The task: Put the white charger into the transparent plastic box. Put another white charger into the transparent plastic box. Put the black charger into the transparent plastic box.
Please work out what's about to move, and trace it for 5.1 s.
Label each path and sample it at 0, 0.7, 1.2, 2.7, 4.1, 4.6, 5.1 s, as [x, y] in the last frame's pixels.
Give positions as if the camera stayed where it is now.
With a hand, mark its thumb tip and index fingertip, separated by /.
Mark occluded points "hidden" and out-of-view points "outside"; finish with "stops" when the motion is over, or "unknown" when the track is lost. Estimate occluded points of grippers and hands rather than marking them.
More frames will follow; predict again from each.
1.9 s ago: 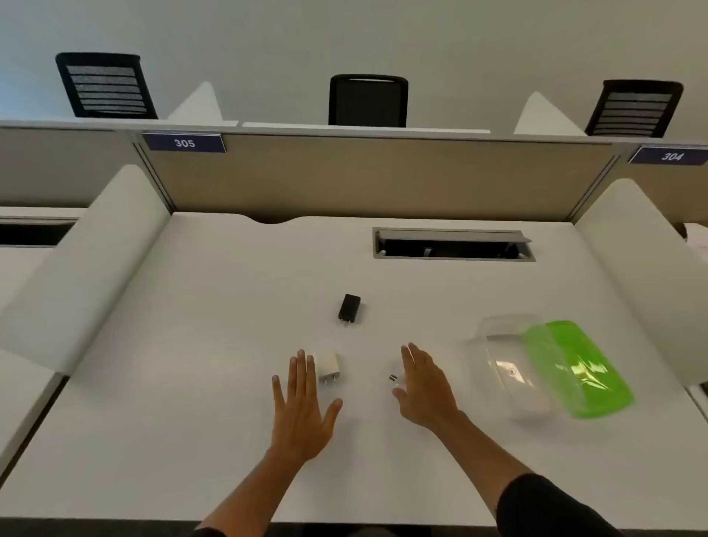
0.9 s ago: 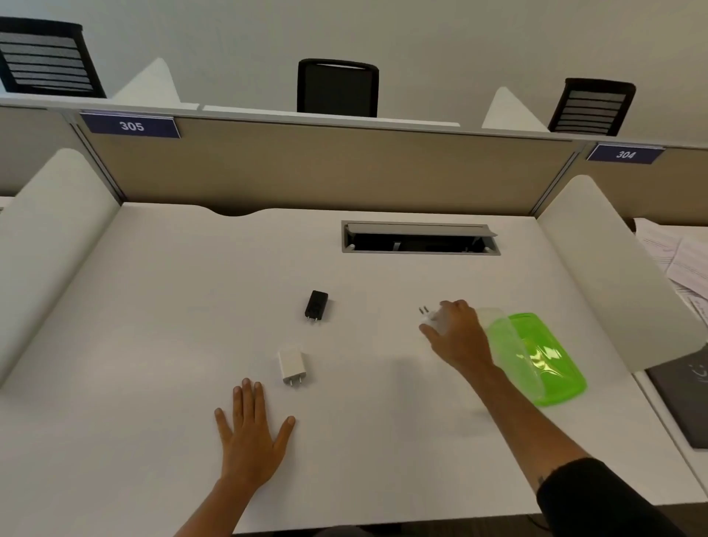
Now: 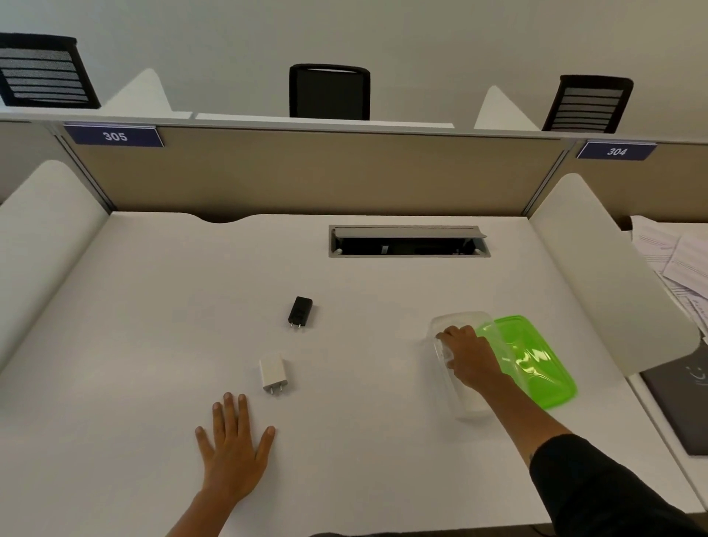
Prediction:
larger white charger: [273, 373] [273, 373] [273, 373] [436, 314] [476, 367] stops
right hand: [451, 367]/[441, 339] [473, 320]/[462, 307] [321, 348]/[324, 326] [420, 326]/[433, 304] [466, 321]/[469, 325] [334, 332]/[318, 310] [316, 329]/[299, 313]

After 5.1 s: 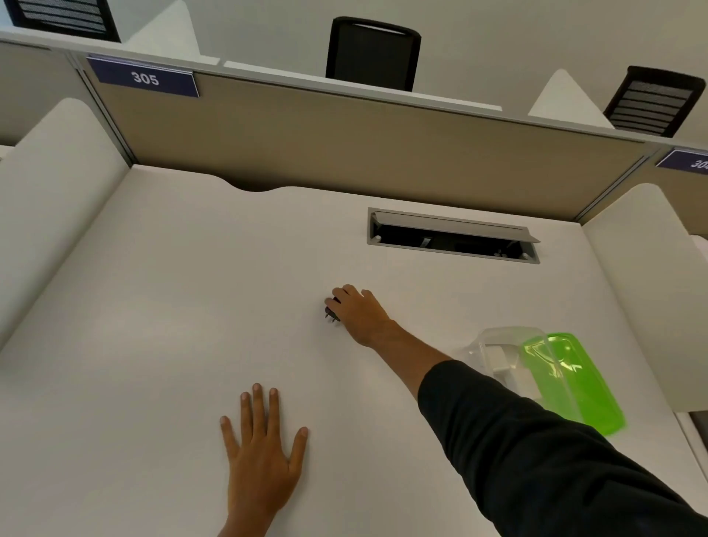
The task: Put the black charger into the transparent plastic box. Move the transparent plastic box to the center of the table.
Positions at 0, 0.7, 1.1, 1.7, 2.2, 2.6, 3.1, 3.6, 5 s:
small white charger: [498, 358] [498, 358] [498, 358] [498, 358] [498, 358] [498, 358] [498, 358] [498, 361] [374, 360]
larger white charger: [524, 383] [524, 383] [524, 383] [524, 383] [524, 383] [524, 383] [524, 383] [527, 386] [403, 340]
black charger: [333, 310] [419, 300] [512, 343] [506, 403] [503, 402] [508, 409] [506, 409] [505, 409] [420, 373]
transparent plastic box: [523, 376] [523, 376] [523, 376] [523, 376] [523, 376] [523, 376] [523, 376] [527, 385] [406, 356]
left hand: [301, 433]/[269, 394] [300, 434]/[269, 394] [302, 434]/[270, 396] [301, 434]/[269, 395] [300, 434]/[268, 394] [320, 417]/[296, 384] [456, 373]/[442, 359] [486, 346]/[477, 327] [362, 370]/[347, 365]
right hand: [352, 324]/[335, 304] [420, 315]/[423, 293] [508, 357]/[517, 337] [510, 414]/[515, 407] [509, 405]/[515, 400] [503, 395]/[528, 404] [564, 421]/[581, 415] [567, 430]/[577, 431] [458, 343]/[453, 321]

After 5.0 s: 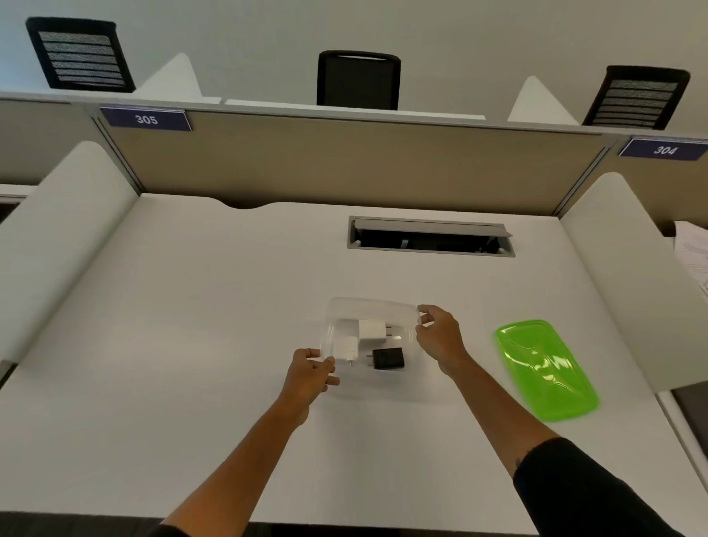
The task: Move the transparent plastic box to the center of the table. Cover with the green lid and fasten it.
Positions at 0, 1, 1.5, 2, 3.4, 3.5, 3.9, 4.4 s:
green plastic lid: [545, 369] [545, 369] [548, 366] [505, 317] [377, 329] [377, 330] [374, 335] [370, 336]
left hand: [332, 357]/[321, 354] [335, 362]/[310, 338] [338, 362]/[316, 340] [337, 348]/[317, 325] [331, 342]/[326, 333] [331, 343]/[328, 332] [333, 346]/[323, 331] [328, 349]/[323, 334]
right hand: [424, 329]/[420, 310] [491, 367]/[498, 358] [516, 382]/[517, 383] [514, 327]/[523, 321] [413, 321]/[425, 314] [411, 321]/[424, 316] [406, 327]/[418, 326] [402, 325]/[412, 325]

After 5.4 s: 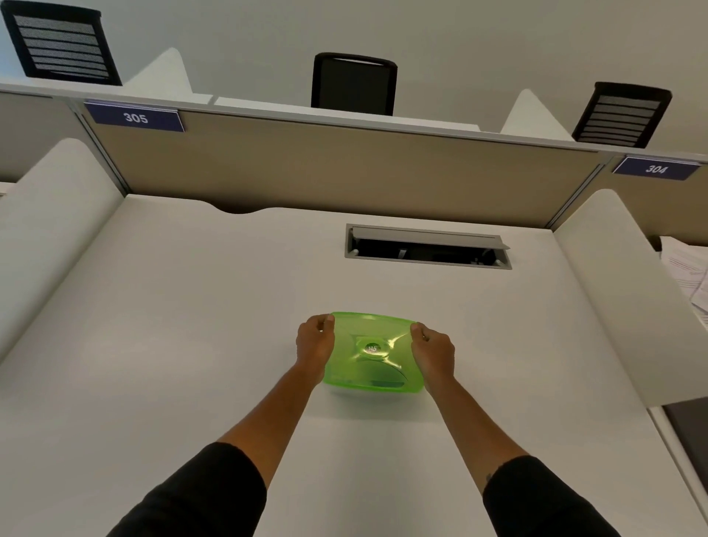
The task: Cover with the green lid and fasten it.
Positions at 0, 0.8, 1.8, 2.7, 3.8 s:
transparent plastic box: [373, 363] [373, 363] [371, 364] [369, 364] [356, 292]
green plastic lid: [373, 351] [372, 352] [372, 351] [370, 352] [357, 283]
left hand: [328, 317]/[331, 323] [327, 316]/[330, 320] [328, 368]/[320, 365] [327, 371]/[317, 368] [319, 296]/[311, 292]
right hand: [418, 326]/[409, 342] [415, 325]/[407, 335] [412, 376]/[418, 378] [409, 372]/[414, 377] [394, 304]/[401, 306]

